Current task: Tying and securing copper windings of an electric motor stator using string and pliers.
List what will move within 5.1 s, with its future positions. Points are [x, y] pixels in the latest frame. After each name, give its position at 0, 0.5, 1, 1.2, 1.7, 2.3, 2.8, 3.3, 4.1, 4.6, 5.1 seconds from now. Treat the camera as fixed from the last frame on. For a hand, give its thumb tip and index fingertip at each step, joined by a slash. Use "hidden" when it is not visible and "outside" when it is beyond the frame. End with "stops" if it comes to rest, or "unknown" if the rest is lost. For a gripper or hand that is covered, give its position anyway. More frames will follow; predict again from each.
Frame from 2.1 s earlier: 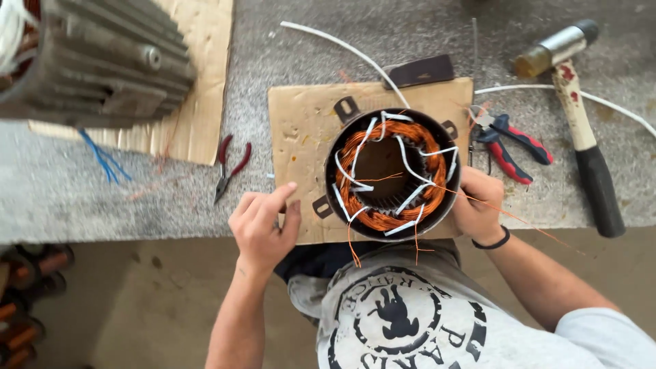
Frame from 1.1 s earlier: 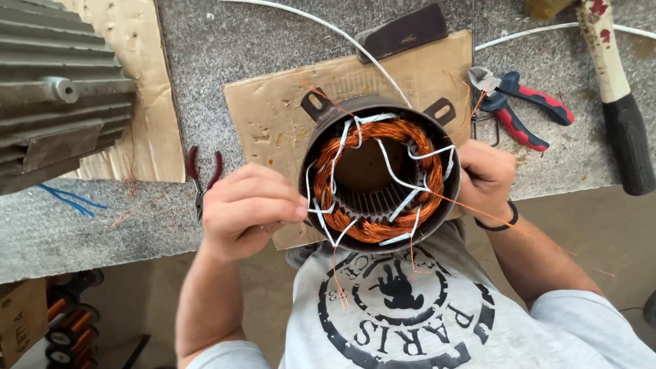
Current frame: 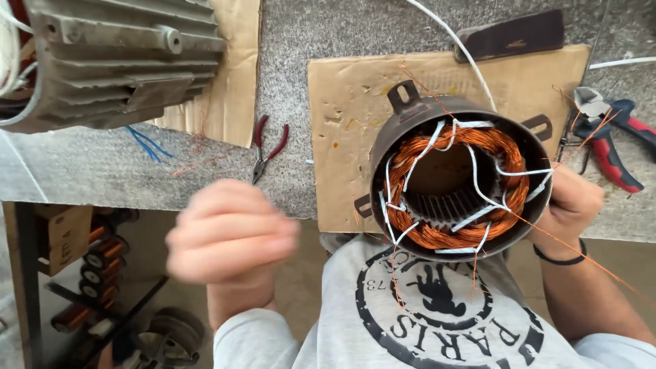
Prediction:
left hand: [284, 246]/[290, 244] [391, 226]/[371, 213] [293, 232]/[293, 226] [364, 258]/[353, 231] [392, 272]/[393, 269] [351, 360]/[334, 347] [309, 291]/[314, 289] [284, 270]/[293, 271] [377, 291]/[387, 286] outside [388, 248]/[390, 237]
right hand: [533, 175]/[540, 207] [525, 178]/[543, 208] [560, 174]/[569, 204] [578, 200]/[577, 223] [484, 258]/[495, 273] outside outside/[424, 344] [376, 269]/[360, 226] [328, 346]/[338, 339] [385, 287]/[371, 283] [474, 284]/[475, 272]

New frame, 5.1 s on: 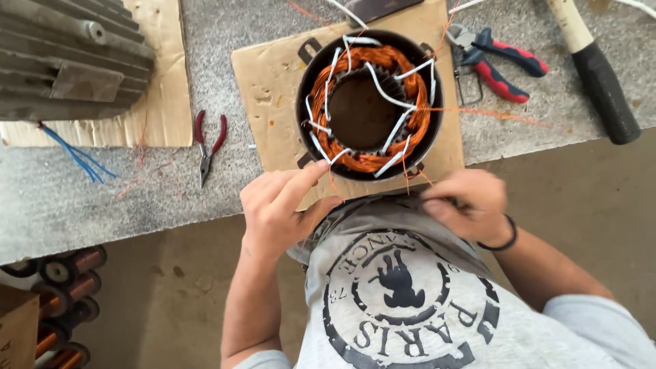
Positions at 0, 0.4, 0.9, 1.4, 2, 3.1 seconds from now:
left hand: [330, 186]/[326, 168] [336, 176]/[334, 175] [291, 266]/[269, 244] [204, 152]/[217, 156] [282, 78]/[287, 90] outside/[417, 15]
right hand: [421, 207]/[419, 198] [406, 163]/[410, 156] [643, 300]/[622, 238] [508, 83]/[493, 107] [421, 70]/[416, 58] outside

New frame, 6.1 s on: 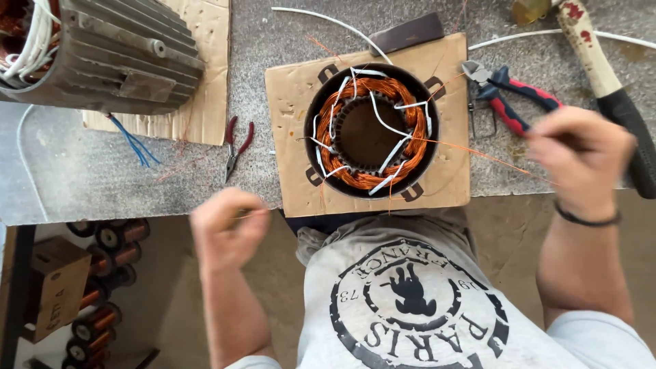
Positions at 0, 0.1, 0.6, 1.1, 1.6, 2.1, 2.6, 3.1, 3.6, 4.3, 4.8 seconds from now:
long thin white insulation sleeving: [23, 164] [23, 164] [23, 164] [23, 164] [23, 164] [23, 164] [23, 164] [23, 164] [23, 164] [23, 164] [55, 206]
left hand: [259, 204]/[264, 212] [291, 203]/[293, 196] [298, 189]/[304, 194] [131, 212]/[185, 216] [266, 165]/[274, 179] [273, 173]/[277, 174] [331, 203]/[309, 206] [301, 191]/[291, 193] [306, 176]/[298, 179] [175, 157]/[180, 157] [55, 208]/[53, 212]
right hand: [532, 135]/[536, 133] [499, 123]/[500, 114] [428, 85]/[429, 64] [435, 78]/[444, 68] [466, 37]/[477, 45] [620, 100]/[620, 104] [401, 194]/[405, 179] [489, 209]/[502, 212] [577, 108]/[573, 94] [504, 73]/[504, 76] unknown

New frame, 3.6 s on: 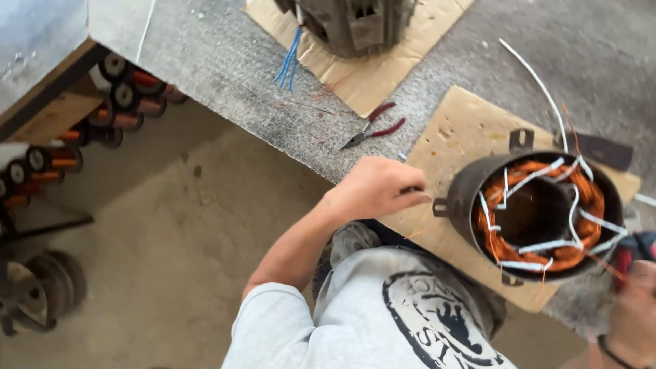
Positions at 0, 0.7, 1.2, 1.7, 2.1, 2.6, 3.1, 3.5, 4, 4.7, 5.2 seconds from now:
red and blue handled diagonal cutters: [630, 251] hidden hidden hidden [634, 247] outside [294, 246] [304, 206] [291, 212] stops
long thin white insulation sleeving: [148, 26] [148, 26] [134, 46] [175, 59] [220, 63] [227, 80] [245, 142] [245, 157] [253, 162] stops
left hand: [429, 196]/[414, 192] [312, 93]/[316, 96] [137, 49]/[132, 50] [193, 111]/[192, 121] [249, 147]/[245, 121] [266, 159]/[271, 143] [275, 182]/[268, 159] [269, 207]/[268, 178] [267, 217]/[275, 190] stops
right hand: [638, 282]/[644, 269] [625, 221]/[624, 223] unknown

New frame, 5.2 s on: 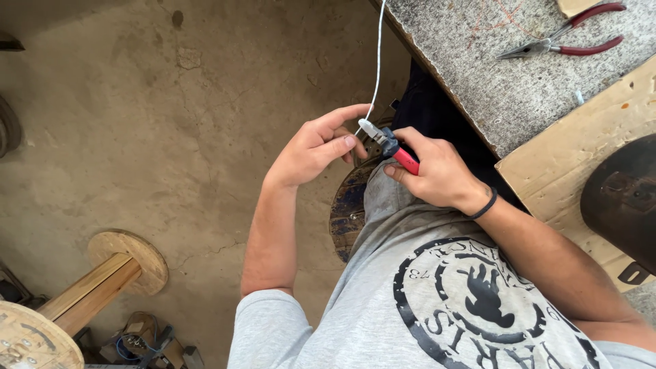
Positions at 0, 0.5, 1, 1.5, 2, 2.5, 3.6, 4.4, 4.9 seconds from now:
red and blue handled diagonal cutters: [391, 145] [391, 140] [392, 139] [385, 119] [372, 121] [375, 121] [376, 118] [375, 125] [382, 102]
long thin white insulation sleeving: [379, 53] [376, 44] [383, 38] [335, 45] [348, 47] [356, 48] [359, 44] [365, 29] [348, 36]
bunch of short white sleeving pieces: hidden [364, 84] [373, 101] [333, 113] [322, 127] [310, 100] [337, 115] [343, 79] [326, 94]
left hand: [353, 140]/[370, 106] [359, 91]/[372, 85] [374, 91]/[386, 88] [332, 106]/[341, 90] [324, 118]/[336, 114] [306, 105]/[317, 98] [332, 120]/[341, 111] [349, 67]/[351, 69] [328, 85]/[331, 82]
right hand: [388, 168]/[390, 139] [391, 163]/[394, 133] [393, 162]/[394, 127] [382, 153]/[377, 105] [370, 152]/[355, 107] [373, 149]/[363, 121] [376, 145]/[368, 118] [384, 150]/[377, 116] [387, 133]/[377, 90]

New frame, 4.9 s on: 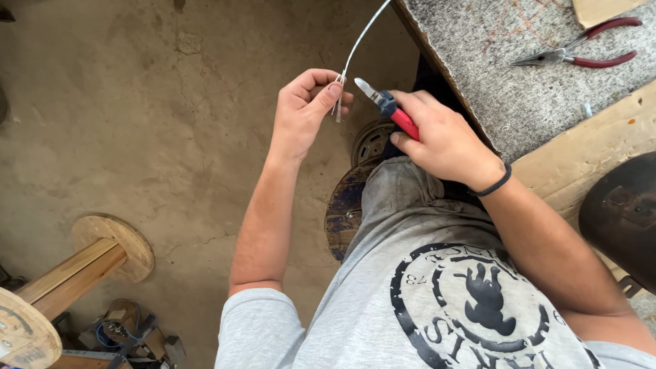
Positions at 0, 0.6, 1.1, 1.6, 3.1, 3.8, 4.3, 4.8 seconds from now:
red and blue handled diagonal cutters: [390, 106] [381, 99] [376, 95] [373, 99] outside stops
long thin white insulation sleeving: [361, 37] [351, 44] [353, 42] [359, 45] outside stops
bunch of short white sleeving pieces: [336, 94] [331, 94] [327, 90] [323, 88] [534, 271] [527, 260] [550, 284] [550, 295]
single short white sleeving piece: hidden hidden hidden hidden hidden [562, 292] [572, 311] [572, 319]
left hand: [340, 85]/[343, 83] [331, 88]/[334, 85] [331, 87]/[333, 84] [326, 89]/[325, 87] [535, 277]/[538, 272] [526, 260]/[531, 265] [568, 303]/[577, 297] [567, 303]/[576, 305]
right hand: [394, 138]/[387, 94] [383, 131]/[372, 87] [380, 128]/[367, 86] [376, 131]/[364, 96] outside [579, 300]/[569, 295] [587, 324]/[573, 313] [577, 324]/[573, 313]

